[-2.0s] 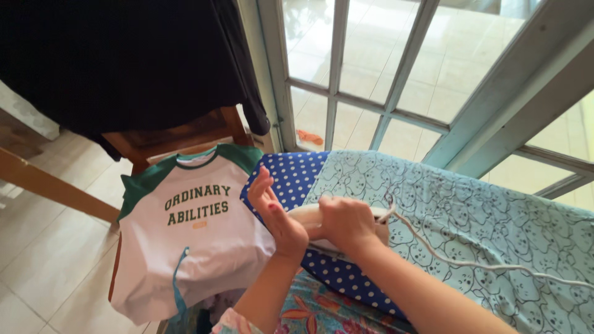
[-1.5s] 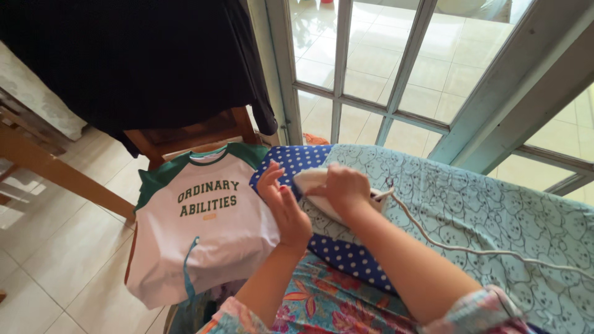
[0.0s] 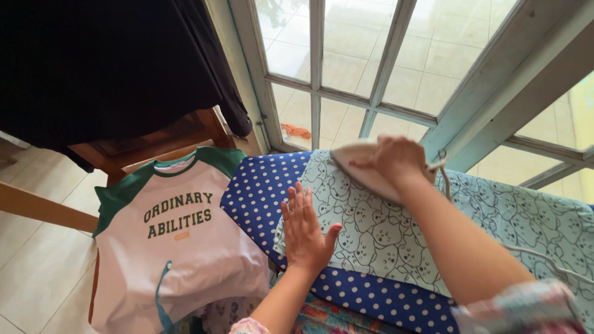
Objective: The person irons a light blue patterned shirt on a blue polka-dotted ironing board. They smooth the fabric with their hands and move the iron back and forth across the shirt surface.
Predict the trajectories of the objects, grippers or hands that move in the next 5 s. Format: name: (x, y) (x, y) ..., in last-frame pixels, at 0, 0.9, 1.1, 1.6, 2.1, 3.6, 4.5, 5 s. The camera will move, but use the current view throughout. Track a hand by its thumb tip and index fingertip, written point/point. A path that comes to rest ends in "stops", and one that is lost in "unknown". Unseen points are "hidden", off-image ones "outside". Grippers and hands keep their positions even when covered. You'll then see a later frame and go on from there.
white clothes iron: (381, 169) (410, 173) (407, 200) (478, 256) (478, 189) outside outside outside
left hand: (343, 223)/(304, 189) (344, 225)/(310, 195) (346, 224)/(319, 197) (407, 242)/(374, 201) (401, 239)/(372, 201) (491, 299)/(482, 251) (482, 296)/(480, 259) (482, 295)/(484, 259)
right hand: (347, 165)/(385, 160) (371, 163)/(410, 157) (370, 195)/(409, 191) (435, 234)/(477, 241) (436, 185)/(475, 174) (542, 308)/outside (580, 249)/outside (591, 240)/outside

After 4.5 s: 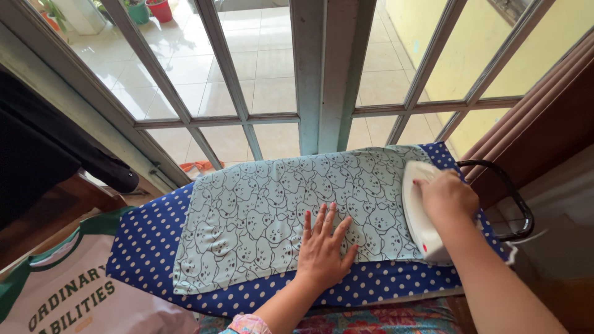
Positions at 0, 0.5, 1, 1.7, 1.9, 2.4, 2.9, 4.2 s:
white clothes iron: (431, 210) (433, 199) (480, 248) (498, 190) (503, 189) (501, 196) (501, 196) (443, 230)
light blue patterned shirt: (308, 213) (308, 213) (308, 213) (308, 213) (308, 213) (315, 208) (323, 265) (325, 269)
left hand: (356, 245)/(348, 216) (355, 244)/(349, 215) (335, 235)/(327, 211) (207, 233)/(190, 219) (211, 233)/(193, 219) (207, 232)/(180, 225) (184, 308)/(164, 289) (305, 261)/(290, 226)
right hand: (415, 177)/(453, 179) (418, 168)/(454, 171) (466, 216)/(502, 224) (479, 171)/(509, 172) (480, 169)/(514, 163) (438, 200)/(457, 199) (507, 274)/(513, 276) (424, 224)/(461, 211)

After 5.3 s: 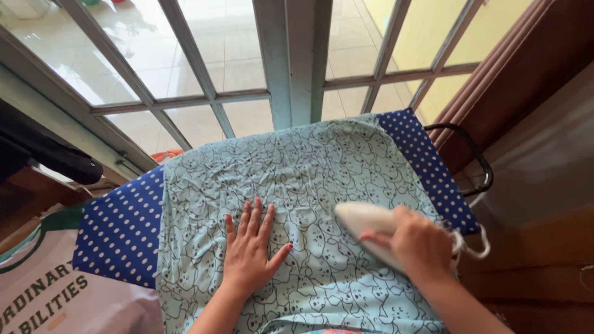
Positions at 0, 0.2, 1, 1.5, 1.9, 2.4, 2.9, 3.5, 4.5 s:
white clothes iron: (390, 237) (421, 199) (427, 198) (415, 179) (400, 163) (376, 139) (408, 170) (410, 170) (389, 172)
right hand: (366, 230)/(403, 223) (392, 189)/(435, 193) (403, 184)/(444, 189) (389, 166)/(427, 168) (379, 142)/(414, 144) (361, 114)/(390, 113) (391, 145)/(426, 145) (392, 147)/(426, 141) (364, 161)/(395, 153)

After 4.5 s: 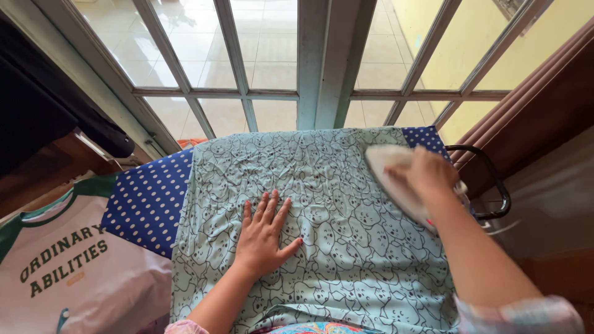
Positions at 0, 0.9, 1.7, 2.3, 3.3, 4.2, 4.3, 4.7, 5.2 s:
white clothes iron: (408, 183) (389, 159) (368, 153) (347, 243) (334, 235) (285, 187) (284, 210) (246, 186) (233, 174)
left hand: (300, 239)/(286, 197) (283, 227)/(261, 192) (231, 224)/(202, 198) (231, 225)/(201, 199) (220, 228)/(194, 201) (188, 245)/(176, 248) (187, 246)/(179, 254) (198, 253)/(174, 246) (196, 253)/(176, 243)
right hand: (385, 169)/(416, 165) (363, 151)/(397, 146) (343, 146)/(375, 139) (322, 247)/(353, 224) (312, 245)/(333, 216) (261, 199)/(287, 176) (261, 226)/(281, 196) (223, 198)/(250, 173) (205, 184)/(235, 162)

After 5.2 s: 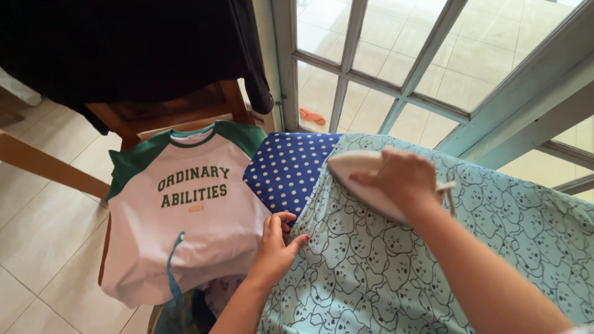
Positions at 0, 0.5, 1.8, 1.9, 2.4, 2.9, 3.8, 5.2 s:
white clothes iron: (381, 184) (351, 193) (333, 205) (327, 208) (320, 199) (318, 207) (396, 269) (486, 236)
left hand: (306, 239)/(291, 219) (301, 249)/(287, 240) (284, 259)/(272, 254) (283, 262)/(271, 257) (280, 266)/(267, 261) (281, 263)/(263, 259) (325, 201)/(322, 184) (411, 246)/(394, 201)
right hand: (349, 181)/(386, 172) (323, 191)/(359, 182) (345, 240)/(334, 199) (337, 241)/(324, 200) (322, 238)/(319, 195) (321, 243)/(317, 196) (365, 272)/(399, 247) (448, 222)/(488, 229)

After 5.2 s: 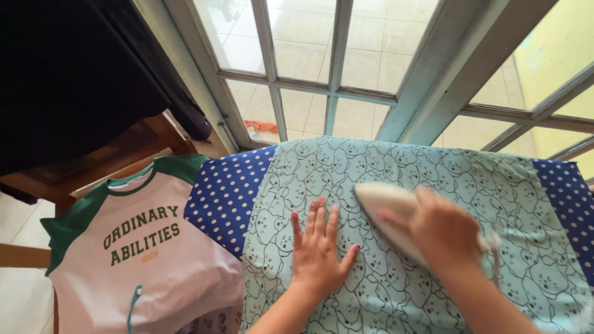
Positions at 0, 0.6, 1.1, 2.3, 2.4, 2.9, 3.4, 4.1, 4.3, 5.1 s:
white clothes iron: (410, 223) (420, 222) (541, 271) outside outside outside outside outside outside (556, 260)
light blue patterned shirt: (399, 241) (399, 241) (399, 241) (399, 241) (399, 241) (398, 259) (393, 281) (403, 274) stops
left hand: (356, 246)/(331, 206) (348, 235)/(330, 210) (348, 235)/(328, 210) (260, 214)/(240, 197) (257, 214)/(236, 200) (245, 211)/(245, 218) outside/(242, 316) (286, 257)/(264, 232) (281, 249)/(260, 224) (357, 262)/(336, 218)
right hand: (381, 215)/(419, 211) (383, 216)/(420, 204) (495, 235)/(547, 249) outside outside (588, 267)/(593, 279) outside outside outside (499, 233)/(548, 237)

